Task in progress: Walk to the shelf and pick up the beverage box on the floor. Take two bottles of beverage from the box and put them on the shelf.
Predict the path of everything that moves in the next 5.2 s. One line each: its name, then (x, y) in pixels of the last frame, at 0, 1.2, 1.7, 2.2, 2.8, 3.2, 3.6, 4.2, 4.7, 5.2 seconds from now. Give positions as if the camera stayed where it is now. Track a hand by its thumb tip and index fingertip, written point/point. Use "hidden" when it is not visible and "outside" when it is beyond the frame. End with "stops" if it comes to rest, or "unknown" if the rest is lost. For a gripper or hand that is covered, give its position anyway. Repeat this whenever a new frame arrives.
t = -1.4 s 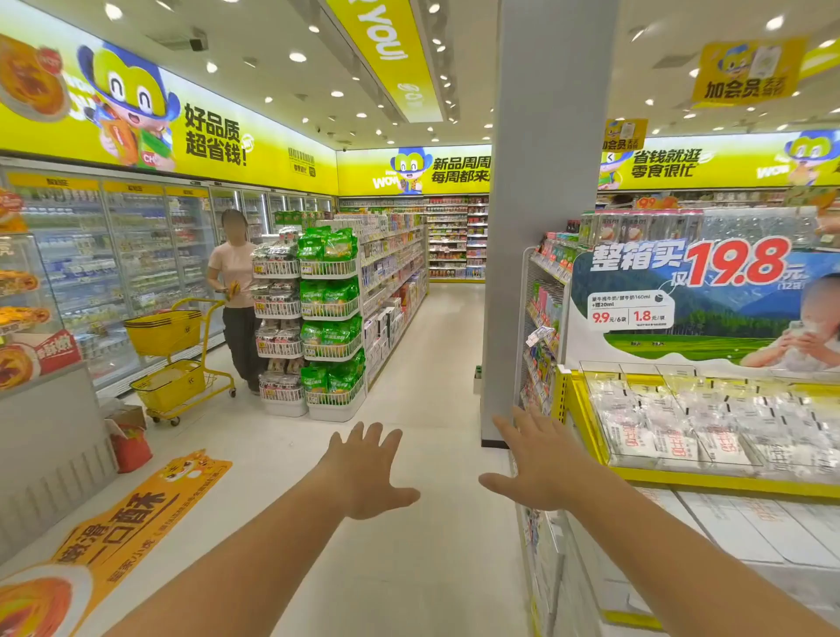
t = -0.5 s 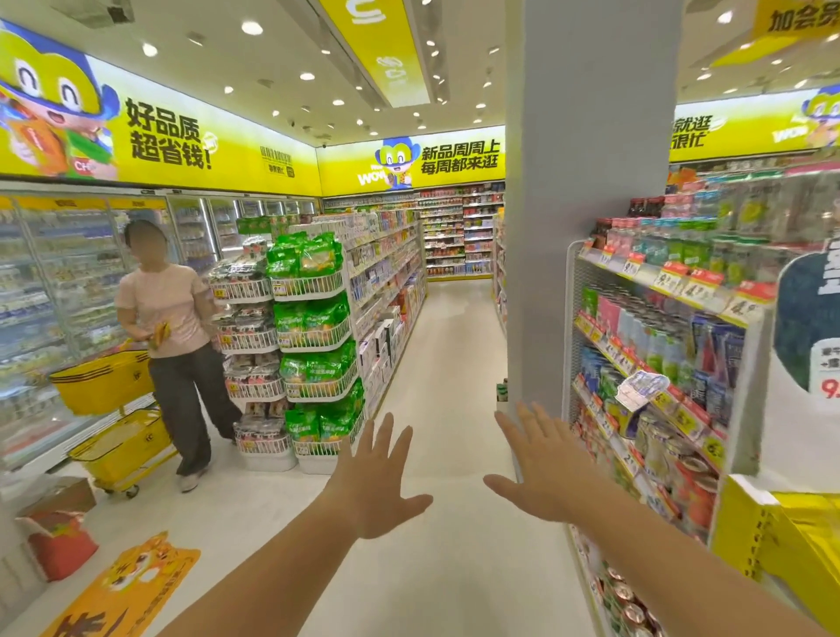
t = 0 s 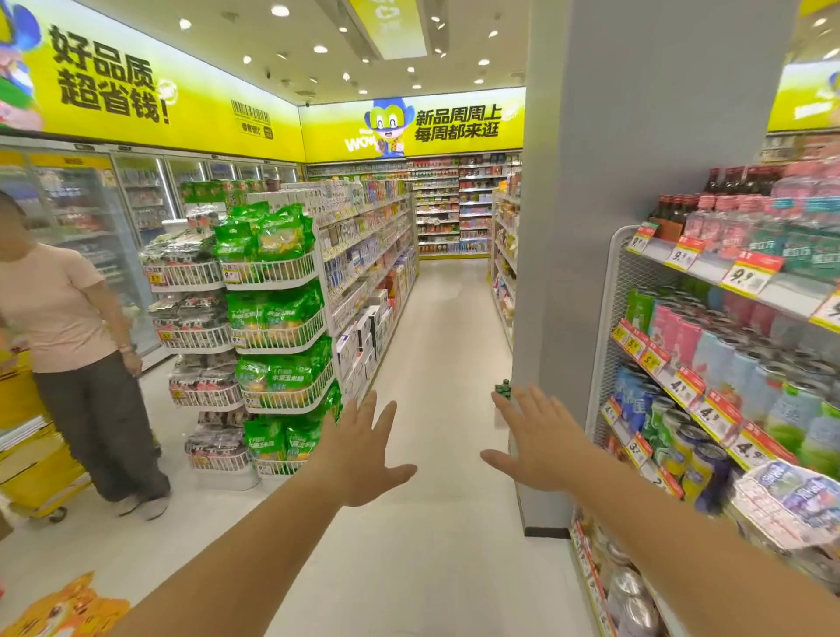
green-capped Starbucks coffee bottle: hidden hidden hidden (511, 379) (511, 379) (511, 379) (511, 379) (513, 386) (512, 380) (521, 350)
green-capped Starbucks coffee bottle: hidden hidden hidden (511, 402) (511, 402) (511, 402) (511, 402) (510, 401) (513, 396) (517, 362)
left hand: (414, 460)/(391, 394) (419, 277)/(414, 259) (436, 264)/(440, 250) (472, 263)/(482, 253) (501, 286)/(518, 281) (504, 326)/(523, 327) (505, 369)/(521, 368) (509, 387)/(518, 387) (509, 383)/(516, 381) (518, 354)/(524, 352)
right hand: (483, 444)/(496, 385) (449, 273)/(457, 259) (460, 265)/(473, 257) (491, 269)/(507, 265) (506, 294)/(522, 295) (507, 341)/(521, 344) (508, 386)/(520, 391) (506, 403)/(514, 403) (509, 398)/(516, 397) (517, 366)/(521, 364)

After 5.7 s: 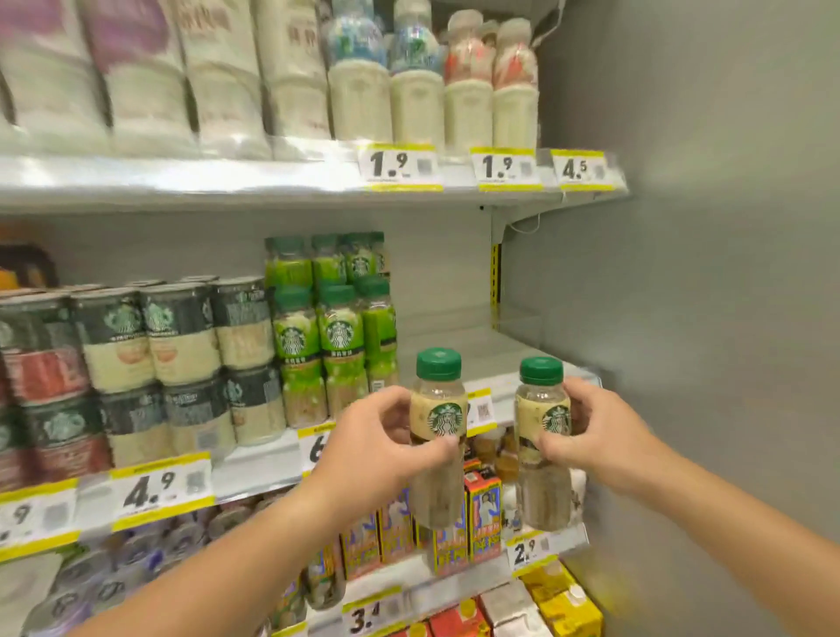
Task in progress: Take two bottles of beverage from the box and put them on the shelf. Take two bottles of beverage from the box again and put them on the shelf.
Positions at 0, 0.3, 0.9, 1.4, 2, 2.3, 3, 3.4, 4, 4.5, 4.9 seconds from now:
green-capped Starbucks coffee bottle: (438, 437) (463, 296) (420, 273) (413, 277) (406, 273) stops
green-capped Starbucks coffee bottle: (543, 443) (522, 303) (477, 268) (467, 275) (439, 274) (433, 273) (431, 267) stops
left hand: (455, 436)/(441, 409) (478, 290)/(460, 283) (424, 271)/(419, 267) (428, 293)/(403, 285) (421, 296)/(389, 291) (419, 294)/(389, 293) (410, 316)/(390, 295) (447, 333)/(432, 309) (481, 426)/(453, 362) outside/(417, 589) outside
right hand: (531, 438)/(526, 405) (513, 299)/(512, 280) (469, 264)/(471, 253) (458, 307)/(457, 295) (433, 306)/(441, 292) (431, 306)/(434, 293) (459, 308)/(460, 281) (488, 331)/(490, 292) (520, 426)/(533, 360) outside/(554, 605) outside

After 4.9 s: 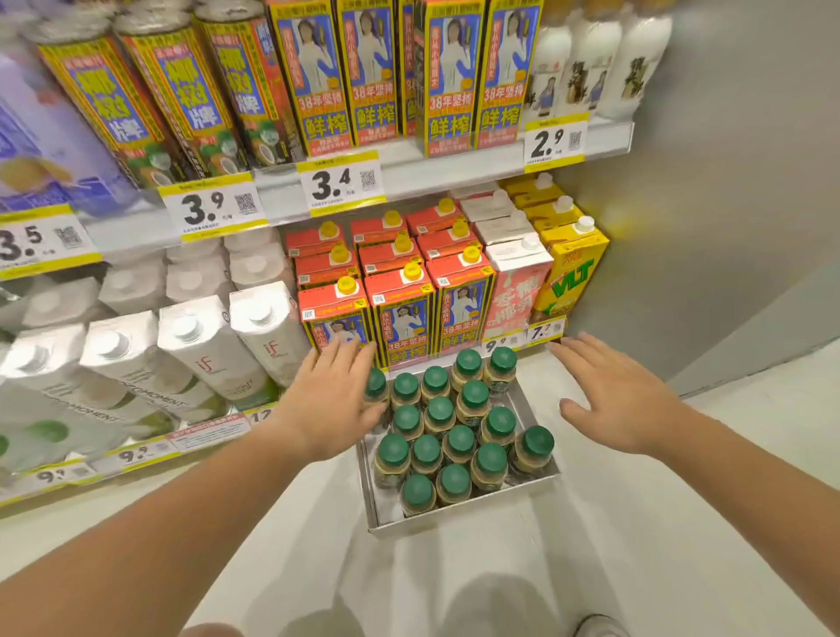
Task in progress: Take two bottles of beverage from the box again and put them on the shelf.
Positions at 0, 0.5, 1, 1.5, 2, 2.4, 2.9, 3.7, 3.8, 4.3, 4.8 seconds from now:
green-capped Starbucks coffee bottle: (377, 393) (374, 399) (371, 394) (392, 260) outside hidden outside outside outside outside outside
green-capped Starbucks coffee bottle: (532, 452) (532, 452) (538, 445) (611, 318) outside outside outside outside outside outside outside
left hand: (385, 401)/(370, 339) (390, 420)/(366, 395) (385, 403)/(367, 385) (417, 270)/(395, 235) outside unknown
right hand: (560, 396)/(552, 338) (536, 479)/(535, 437) (522, 463)/(533, 437) (587, 323)/(600, 302) outside outside outside outside outside outside outside

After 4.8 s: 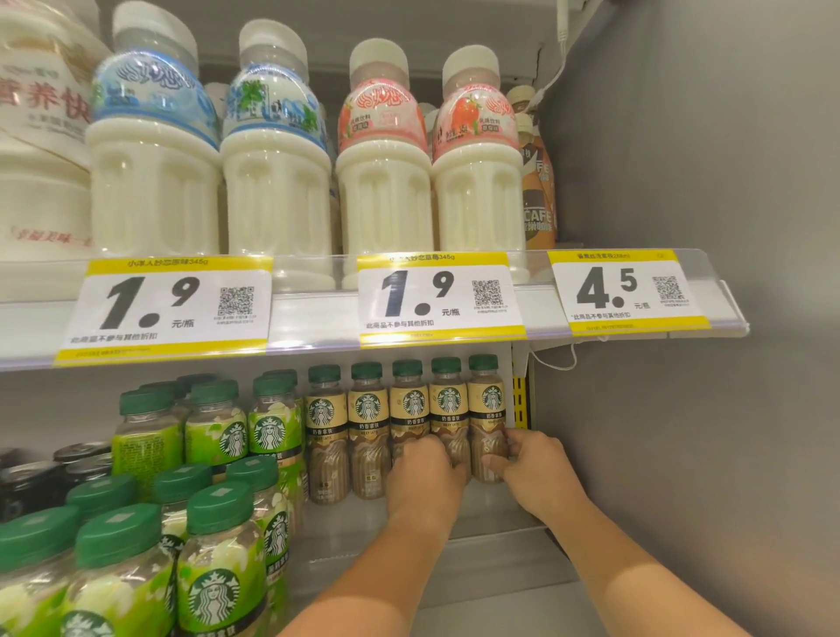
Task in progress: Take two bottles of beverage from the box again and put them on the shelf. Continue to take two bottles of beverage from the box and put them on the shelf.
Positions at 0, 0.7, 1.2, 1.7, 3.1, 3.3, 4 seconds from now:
left hand: (461, 464)/(449, 474) (436, 523)/(422, 457) outside/(424, 554) unknown
right hand: (486, 461)/(483, 446) (509, 516)/(516, 455) outside/(566, 518) unknown

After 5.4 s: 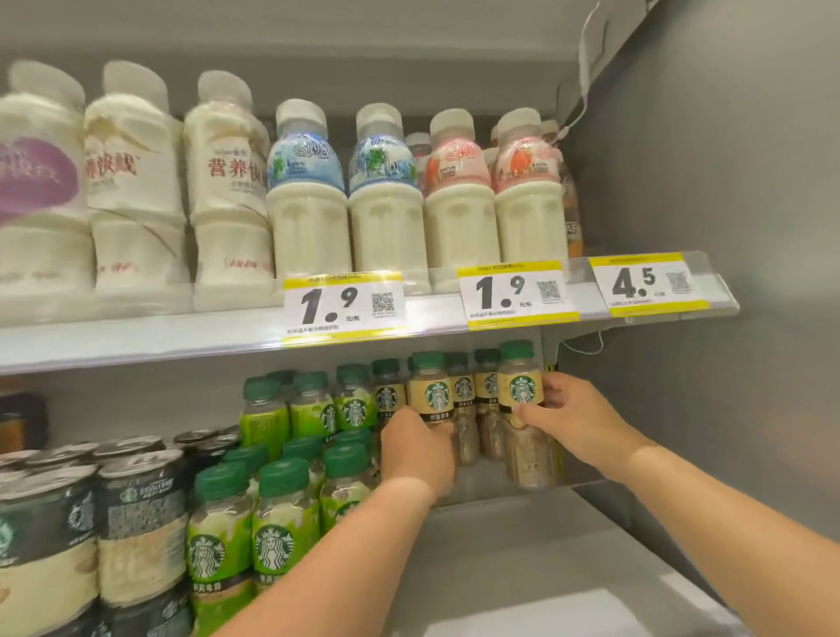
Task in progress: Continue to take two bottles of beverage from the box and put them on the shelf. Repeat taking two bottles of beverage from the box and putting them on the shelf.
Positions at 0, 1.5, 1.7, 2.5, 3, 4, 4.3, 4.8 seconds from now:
green-capped Starbucks coffee bottle: (433, 420) (401, 420) (399, 418) (402, 427) stops
green-capped Starbucks coffee bottle: (524, 414) (439, 418) (438, 418) stops
left hand: (444, 422)/(434, 425) (402, 447)/(392, 439) (403, 451)/(397, 443) (454, 544)/(455, 485) outside/(410, 630) unknown
right hand: (515, 412)/(510, 393) (446, 460)/(450, 440) (446, 460)/(446, 441) (520, 512)/(518, 448) outside/(565, 585) unknown

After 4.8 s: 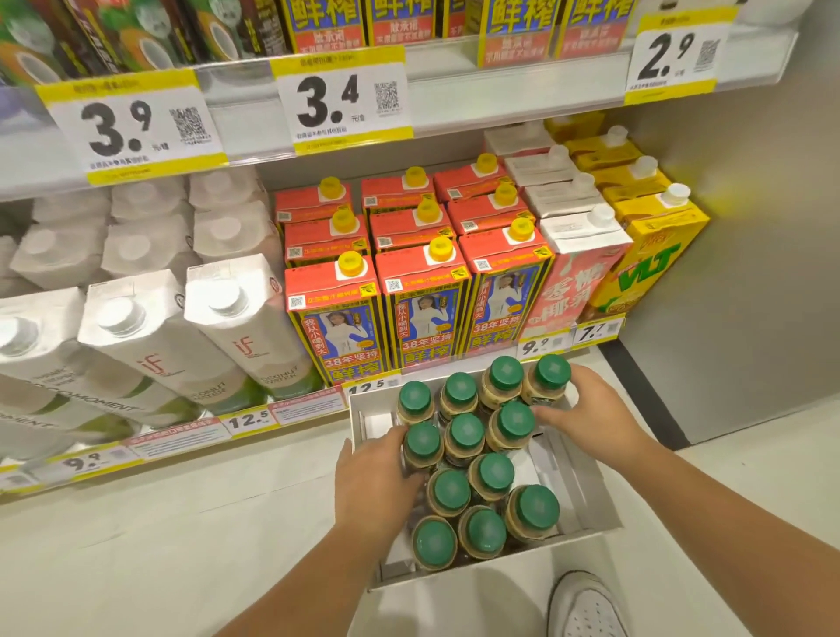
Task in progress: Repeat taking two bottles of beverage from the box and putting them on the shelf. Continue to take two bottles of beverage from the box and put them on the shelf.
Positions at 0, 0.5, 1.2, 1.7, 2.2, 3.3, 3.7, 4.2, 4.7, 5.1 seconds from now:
green-capped Starbucks coffee bottle: (423, 450) (421, 444) outside hidden hidden hidden hidden hidden hidden hidden
green-capped Starbucks coffee bottle: (545, 382) (559, 390) outside hidden hidden hidden hidden hidden hidden hidden
left hand: (428, 466)/(413, 430) (425, 454)/(416, 422) (560, 50)/outside unknown
right hand: (532, 411)/(543, 369) (547, 409)/(557, 368) (829, 83)/outside unknown

